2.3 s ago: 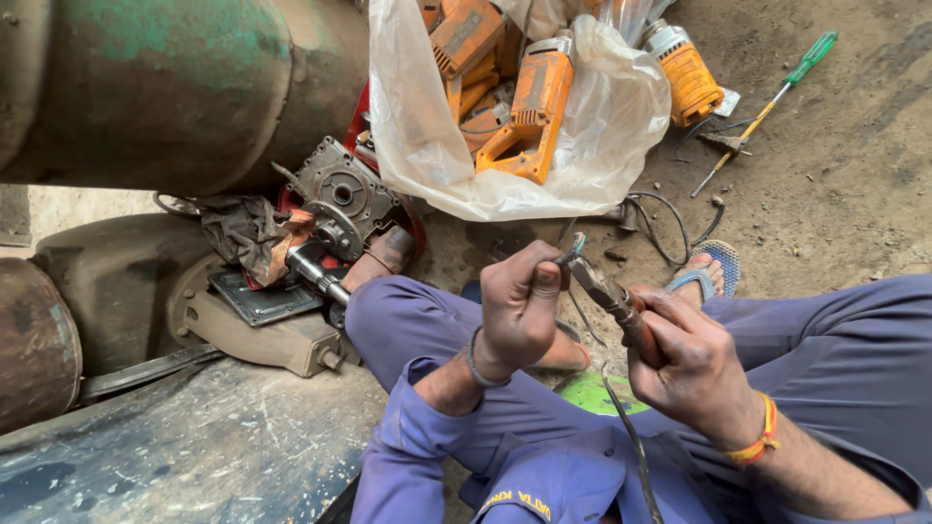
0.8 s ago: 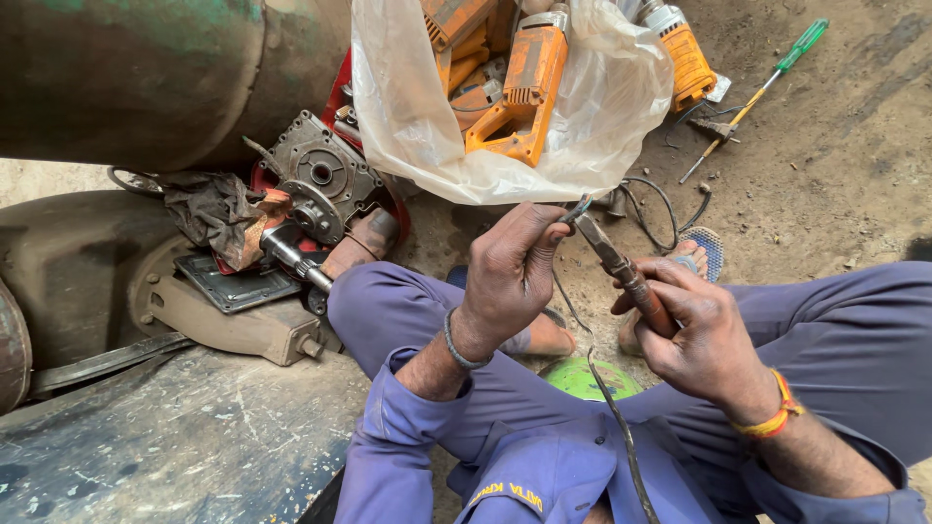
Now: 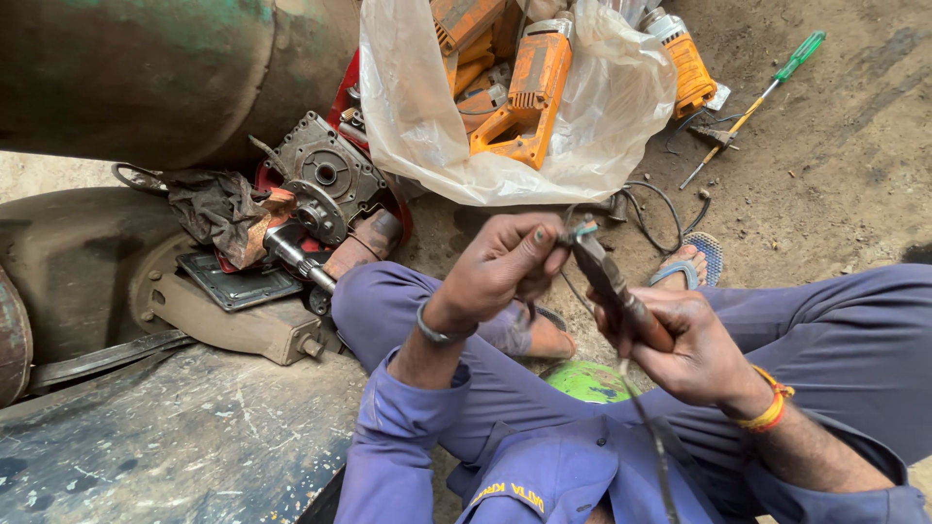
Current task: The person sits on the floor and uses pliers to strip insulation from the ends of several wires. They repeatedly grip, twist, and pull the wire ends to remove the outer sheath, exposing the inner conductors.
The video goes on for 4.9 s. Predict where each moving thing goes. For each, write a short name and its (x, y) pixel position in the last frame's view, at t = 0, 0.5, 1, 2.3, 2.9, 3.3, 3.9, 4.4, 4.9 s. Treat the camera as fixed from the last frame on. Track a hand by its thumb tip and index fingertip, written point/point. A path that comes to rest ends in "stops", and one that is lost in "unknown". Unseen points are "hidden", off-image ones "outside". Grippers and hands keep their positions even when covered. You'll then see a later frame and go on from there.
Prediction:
pliers with reddish-brown handles: (616, 291) (631, 267) (658, 265) (646, 273) (660, 302) (652, 380) hidden hidden hidden
black electrical cable: (571, 288) (575, 276) (592, 280) (589, 289) (608, 294) (579, 234) (551, 228) (547, 221) (525, 243)
left hand: (552, 226)/(560, 262) (559, 230)/(597, 197) (591, 217)/(593, 178) (587, 244)/(593, 233) (609, 302)/(612, 287) (630, 352)/(632, 335) (625, 369)/(647, 361) (655, 355)/(683, 351) (626, 382)/(655, 383)
right hand: (626, 338)/(605, 329) (645, 315)/(647, 283) (677, 313)/(662, 295) (646, 315)/(632, 290) (643, 333)/(666, 320) (668, 367)/(670, 350) (690, 382)/(675, 341) (664, 369)/(652, 341) (657, 376)/(645, 360)

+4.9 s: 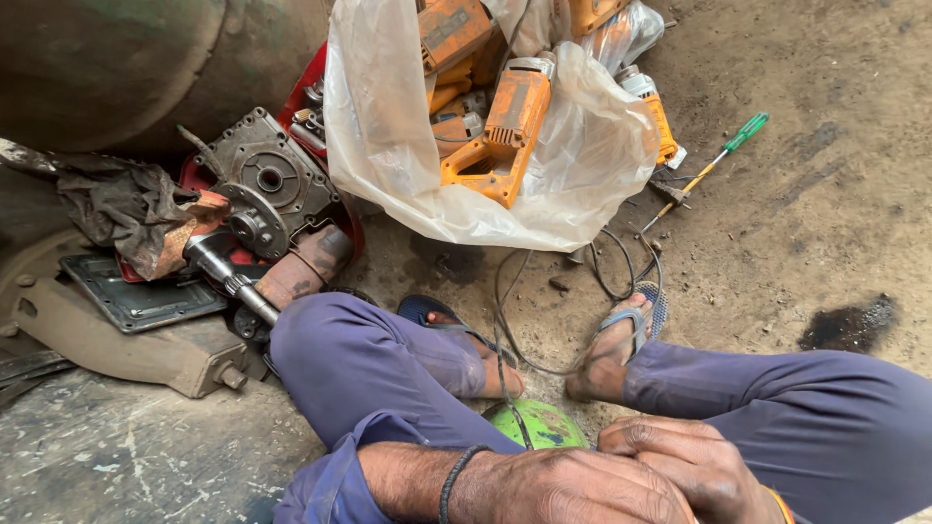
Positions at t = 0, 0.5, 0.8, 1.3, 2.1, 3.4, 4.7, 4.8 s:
pliers with reddish-brown handles: hidden hidden outside (633, 510) (648, 385) hidden (596, 461) (609, 507)
black electrical cable: (510, 338) (507, 344) (508, 356) (501, 366) (595, 368) (508, 337) (512, 386) (512, 386)
left hand: outside outside outside outside/(660, 513) (572, 459)/(580, 462) (633, 504)/(656, 504) (500, 342)/(601, 330) (474, 325)/(583, 316)
right hand: (634, 485)/(622, 466) (630, 504)/(619, 452) (620, 521)/(624, 449) (619, 491)/(616, 457) (618, 424)/(622, 424) (555, 426)/(571, 428) (628, 491)/(603, 476) (638, 516)/(612, 509)

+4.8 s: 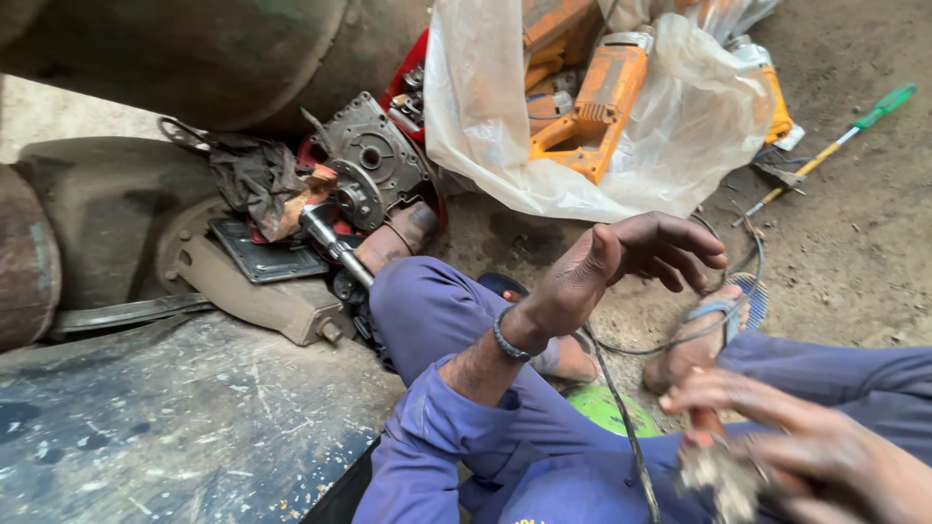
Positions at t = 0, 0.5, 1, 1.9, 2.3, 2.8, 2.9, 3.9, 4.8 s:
pliers with reddish-brown handles: (714, 463) (724, 471) (730, 474) hidden hidden hidden hidden hidden (739, 279)
black electrical cable: (600, 357) (600, 357) (600, 357) (596, 321) (586, 312) (581, 294) (580, 295) (616, 418) (683, 225)
left hand: (594, 245)/(701, 256) (621, 207)/(703, 231) (622, 219)/(696, 239) (685, 353)/(704, 377) (656, 339)/(689, 373) (745, 377)/(701, 409) (745, 370)/(707, 406) (733, 326)/(689, 373) (676, 252)/(691, 241)
right hand: (748, 476)/(717, 464) (743, 498)/(702, 444) (766, 493)/(717, 448) (702, 415)/(681, 421) (694, 406)/(674, 404) (691, 401)/(674, 390) (690, 400)/(673, 387) (670, 360)/(666, 329) (706, 307)/(712, 269)

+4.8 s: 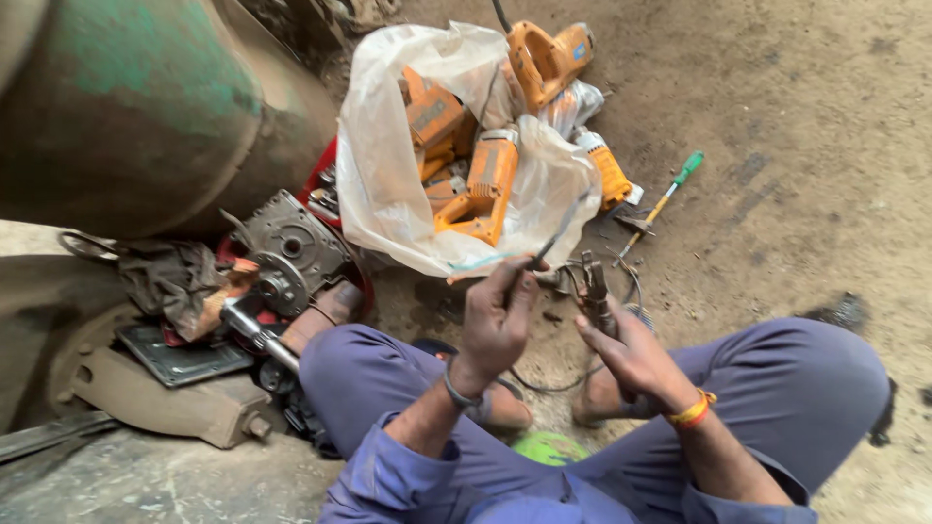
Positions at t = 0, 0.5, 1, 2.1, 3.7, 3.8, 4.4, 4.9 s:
pliers with reddish-brown handles: (596, 297) (571, 308) (596, 330) (599, 321) (670, 287) (668, 274) (578, 332) (631, 292)
black electrical cable: (539, 259) (554, 268) (579, 273) (564, 270) (611, 310) (609, 313) (660, 299) (652, 243)
left hand: (532, 278)/(541, 268) (542, 282)/(545, 273) (557, 289)/(560, 280) (564, 319)/(564, 303) (609, 312)/(608, 319) (606, 309)/(606, 318) (606, 323)/(613, 333) (631, 298)/(633, 301)
right hand: (576, 323)/(578, 294) (557, 341)/(553, 320) (580, 341)/(571, 322) (572, 325)/(577, 348) (623, 286)/(630, 280) (620, 281)/(622, 272) (576, 328)/(582, 311) (614, 300)/(621, 290)

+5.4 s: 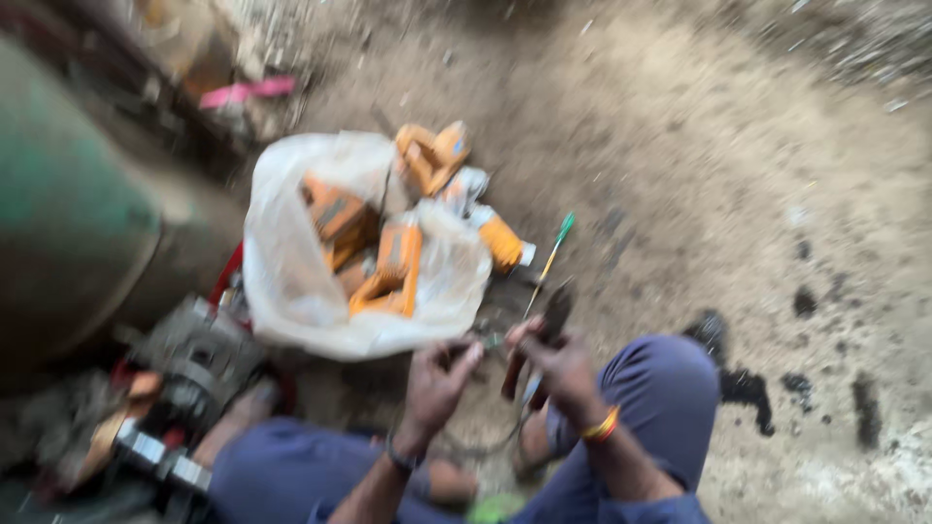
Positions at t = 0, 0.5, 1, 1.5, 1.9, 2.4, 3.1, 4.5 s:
pliers with reddish-brown handles: (545, 335) (479, 409) (486, 375) (489, 369) (496, 369) (492, 373) (534, 439) (512, 375)
black electrical cable: (488, 346) (474, 359) (482, 351) (456, 343) (453, 352) (448, 354) (477, 371) (457, 348)
left hand: (475, 350)/(479, 341) (453, 354)/(455, 345) (458, 358)/(451, 352) (459, 366)/(456, 348) (462, 367)/(460, 362) (459, 374)/(451, 367) (521, 426)/(510, 405) (463, 370)/(470, 363)
right hand: (523, 335)/(519, 336) (481, 417)/(459, 409) (485, 408)/(470, 394) (491, 410)/(481, 390) (492, 405)/(490, 361) (491, 411)/(484, 375) (528, 383)/(530, 406) (504, 414)/(489, 362)

